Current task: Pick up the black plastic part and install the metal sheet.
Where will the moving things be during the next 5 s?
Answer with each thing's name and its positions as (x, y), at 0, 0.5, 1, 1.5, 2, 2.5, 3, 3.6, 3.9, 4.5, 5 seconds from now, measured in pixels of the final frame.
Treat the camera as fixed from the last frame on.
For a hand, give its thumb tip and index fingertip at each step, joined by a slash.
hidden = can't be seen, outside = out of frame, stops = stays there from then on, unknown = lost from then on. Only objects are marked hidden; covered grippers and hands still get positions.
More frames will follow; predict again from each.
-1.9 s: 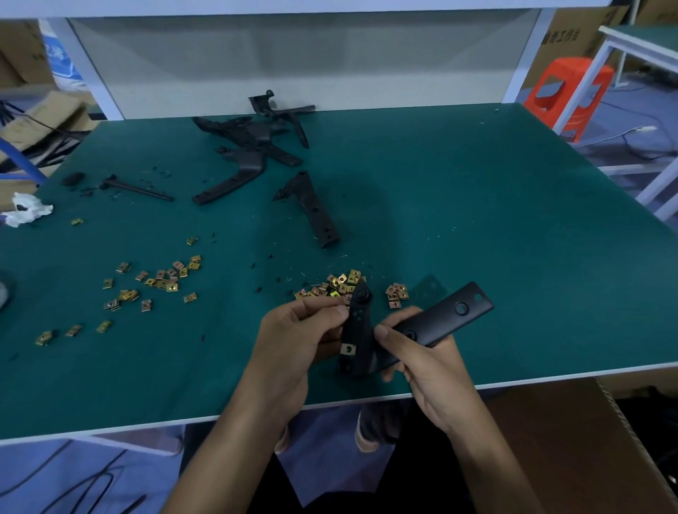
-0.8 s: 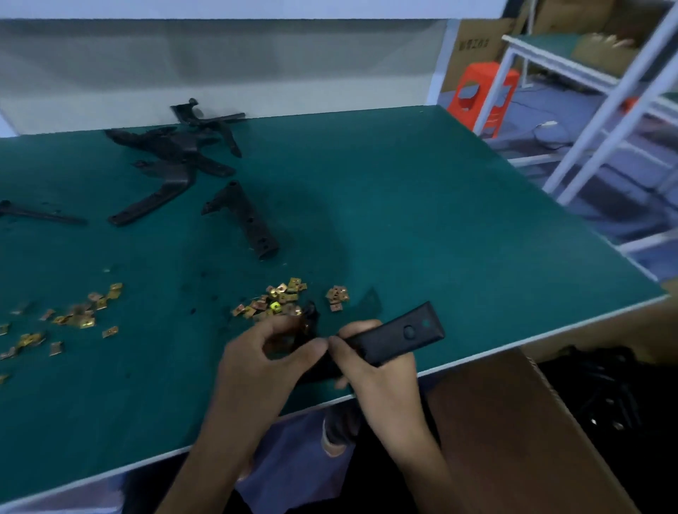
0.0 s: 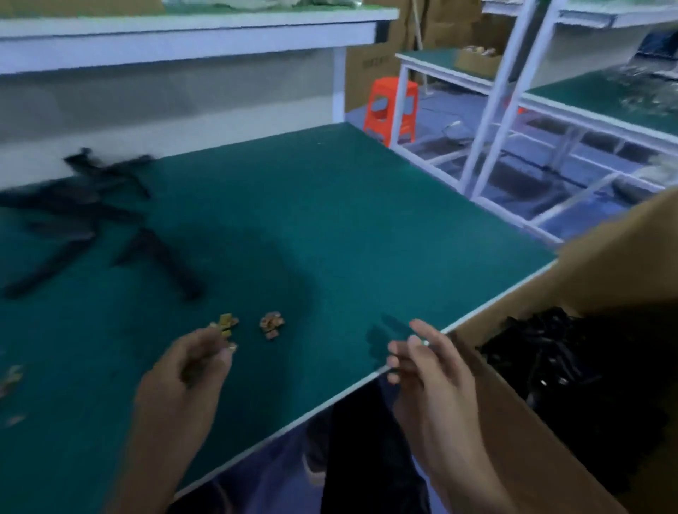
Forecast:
black angled plastic part: (161, 258) (164, 259) (264, 271) (331, 337) (325, 340) (290, 347) (282, 346) (282, 337) (275, 340) (264, 340) (289, 328)
small brass metal clip: hidden hidden hidden hidden hidden hidden hidden (205, 372) (207, 387) (210, 400) (243, 361)
left hand: (227, 358)/(228, 339) (123, 241)/(119, 266) (194, 275)/(220, 284) (262, 333)/(264, 291) (232, 332)/(235, 323) (199, 397)/(196, 383) (202, 385)/(202, 373) (209, 390)/(204, 383) (209, 393)/(201, 386) (207, 407)/(203, 380) (160, 367)/(173, 355)
right hand: (414, 339)/(411, 323) (260, 356)/(259, 341) (255, 343)/(277, 317) (315, 322)/(310, 297) (305, 321)/(295, 307) (257, 336)/(241, 326) (236, 363)/(241, 326) (238, 356)/(217, 350) (233, 362)/(208, 358) (222, 372)/(205, 375) (251, 344)/(227, 340)

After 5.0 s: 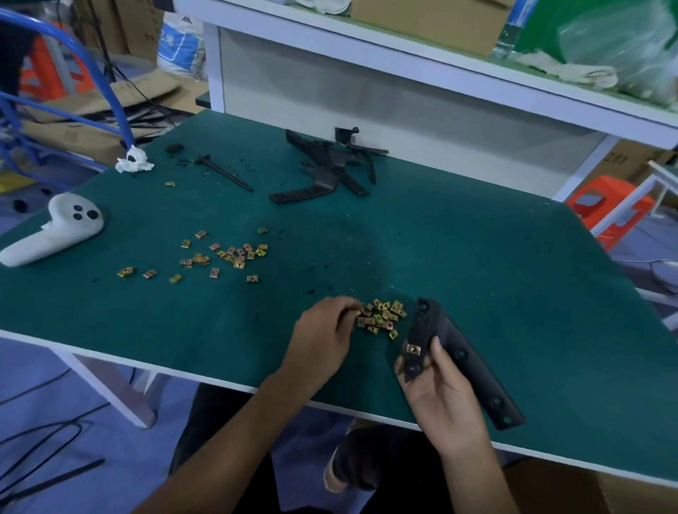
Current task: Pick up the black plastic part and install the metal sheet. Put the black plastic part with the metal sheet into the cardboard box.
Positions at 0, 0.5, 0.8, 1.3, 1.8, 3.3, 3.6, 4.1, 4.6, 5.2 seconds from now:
black angled plastic part: (458, 350) (448, 346) (444, 344) (442, 344) (444, 344) hidden hidden hidden hidden hidden
black angled plastic part: (347, 179) (347, 179) (347, 179) (347, 179) (347, 179) (347, 179) (347, 179) (347, 179) (347, 179) (350, 208)
black angled plastic part: (369, 164) (369, 164) (369, 164) (369, 164) (369, 164) (369, 164) (369, 164) (369, 164) (369, 164) (373, 185)
black angled plastic part: (311, 191) (311, 191) (311, 191) (311, 191) (311, 191) (311, 191) (311, 191) (311, 191) (311, 191) (301, 210)
black angled plastic part: (308, 145) (308, 145) (308, 145) (308, 145) (308, 145) (308, 145) (308, 145) (308, 145) (308, 145) (304, 163)
small brass metal clip: (413, 349) (405, 354) (402, 360) (401, 357) (404, 361) hidden hidden hidden hidden hidden
left hand: (352, 309)/(360, 306) (364, 308)/(371, 311) (385, 327)/(392, 321) (383, 328)/(393, 321) (385, 333)/(388, 318) (392, 375)/(399, 363) (392, 363)/(404, 362) unknown
right hand: (425, 340)/(412, 324) (416, 340)/(403, 328) (411, 337)/(389, 323) (410, 338)/(393, 325) (411, 341)/(393, 330) outside (613, 463)/(603, 445) unknown

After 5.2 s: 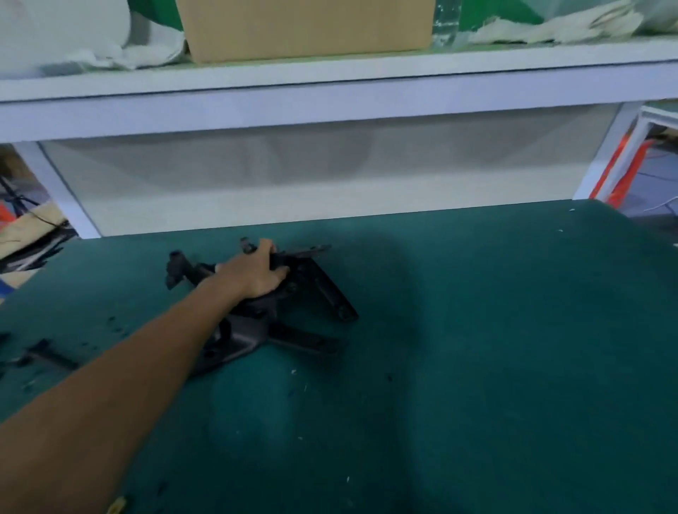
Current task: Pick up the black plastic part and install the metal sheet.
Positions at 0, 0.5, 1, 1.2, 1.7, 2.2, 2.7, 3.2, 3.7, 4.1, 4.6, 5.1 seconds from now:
black angled plastic part: (291, 360) (306, 455) stops
black angled plastic part: (322, 296) (335, 367) stops
black angled plastic part: (188, 419) outside stops
black angled plastic part: (205, 291) (203, 326) stops

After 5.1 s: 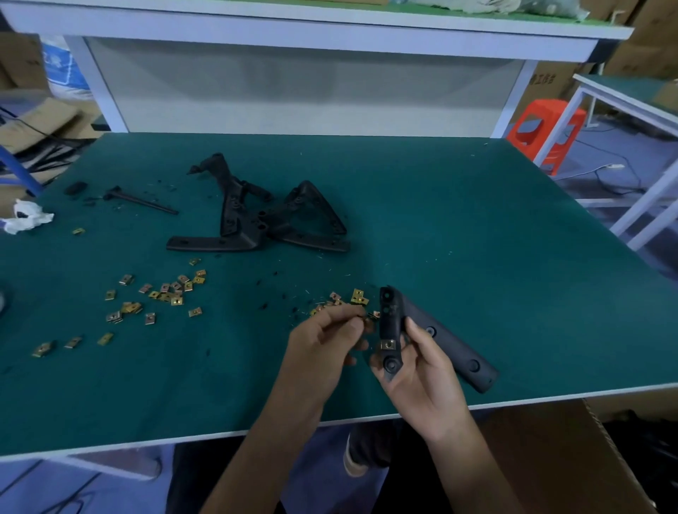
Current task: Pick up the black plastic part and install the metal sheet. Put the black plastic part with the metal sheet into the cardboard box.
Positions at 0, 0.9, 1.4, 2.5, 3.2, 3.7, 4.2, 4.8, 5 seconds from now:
black angled plastic part: (429, 331) (418, 332) (406, 333) outside hidden hidden hidden hidden hidden
black angled plastic part: (300, 238) (300, 238) (300, 238) (300, 238) (300, 238) (327, 236) (461, 331) (444, 330) (419, 327)
small brass metal clip: (388, 344) (374, 348) hidden outside hidden hidden hidden hidden hidden
small brass metal clip: hidden (360, 314) (346, 320) outside hidden hidden hidden hidden hidden
small brass metal clip: hidden hidden hidden hidden hidden hidden hidden (366, 324) (345, 325)
left hand: (354, 325)/(364, 314) (354, 316)/(362, 312) (344, 323)/(351, 316) (387, 351)/(401, 351) (288, 249)/(280, 221) (302, 229)/(290, 215) (400, 298)/(399, 326) (362, 316)/(368, 310) (338, 329)/(351, 324)
right hand: (396, 318)/(376, 308) (384, 327)/(362, 314) (372, 335)/(366, 326) outside (380, 345)/(383, 329) (381, 346)/(381, 335) (444, 319)/(423, 314) (426, 321)/(407, 327) (392, 321)/(381, 325)

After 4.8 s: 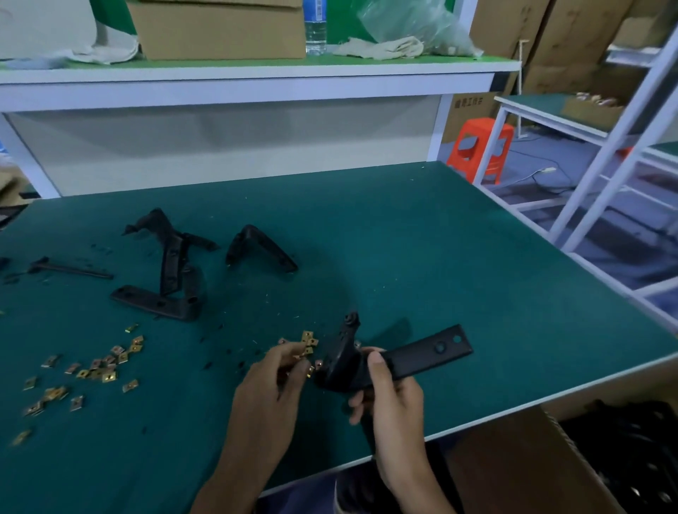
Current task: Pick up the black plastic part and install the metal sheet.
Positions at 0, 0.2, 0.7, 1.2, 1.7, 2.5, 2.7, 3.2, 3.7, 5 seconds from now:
black angled plastic part: (390, 362) (364, 364) (351, 364) (347, 364) (342, 366) (344, 366) (344, 367) (339, 366) (348, 371) (343, 368)
small brass metal clip: (310, 370) (289, 374) (272, 375) hidden hidden hidden hidden hidden hidden (272, 392)
left hand: (307, 362)/(310, 354) (283, 380)/(293, 373) (269, 386)/(270, 364) (272, 389)/(274, 376) (274, 394)/(275, 375) (275, 393)/(275, 384) (268, 390)/(266, 388) (273, 394)/(273, 388) (273, 396)/(270, 376) (271, 394)/(263, 384)
right hand: (371, 356)/(354, 364) (337, 362)/(326, 368) (320, 367)/(313, 369) (315, 370)/(304, 377) (311, 378)/(299, 380) (310, 381)/(306, 378) (308, 382)/(304, 377) (307, 377)/(305, 382) (316, 376)/(313, 373) (310, 380)/(303, 378)

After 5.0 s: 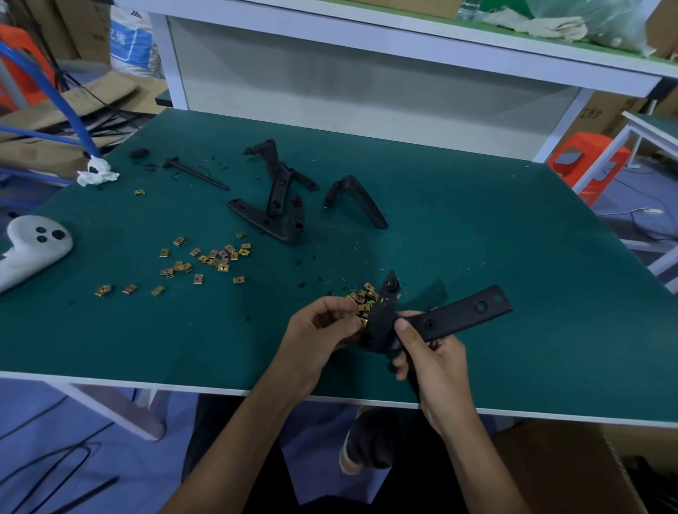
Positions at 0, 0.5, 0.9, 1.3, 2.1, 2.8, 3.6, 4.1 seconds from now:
black angled plastic part: (429, 323) (428, 321) (429, 338) (451, 349) (462, 338) (428, 330) (418, 331) (411, 337)
small brass metal clip: (363, 321) (367, 326) hidden hidden (398, 321) (371, 345) (360, 347) hidden
left hand: (360, 323)/(359, 312) (364, 326)/(363, 314) (382, 342)/(373, 309) (371, 298)/(386, 293) (390, 319)/(397, 301) (362, 312)/(373, 306) (359, 312)/(369, 306) (376, 327)/(370, 312)
right hand: (401, 322)/(394, 319) (400, 319)/(393, 321) (407, 331)/(404, 323) (427, 328)/(422, 326) (438, 320)/(428, 321) (396, 327)/(390, 330) (392, 327)/(387, 332) (391, 332)/(386, 329)

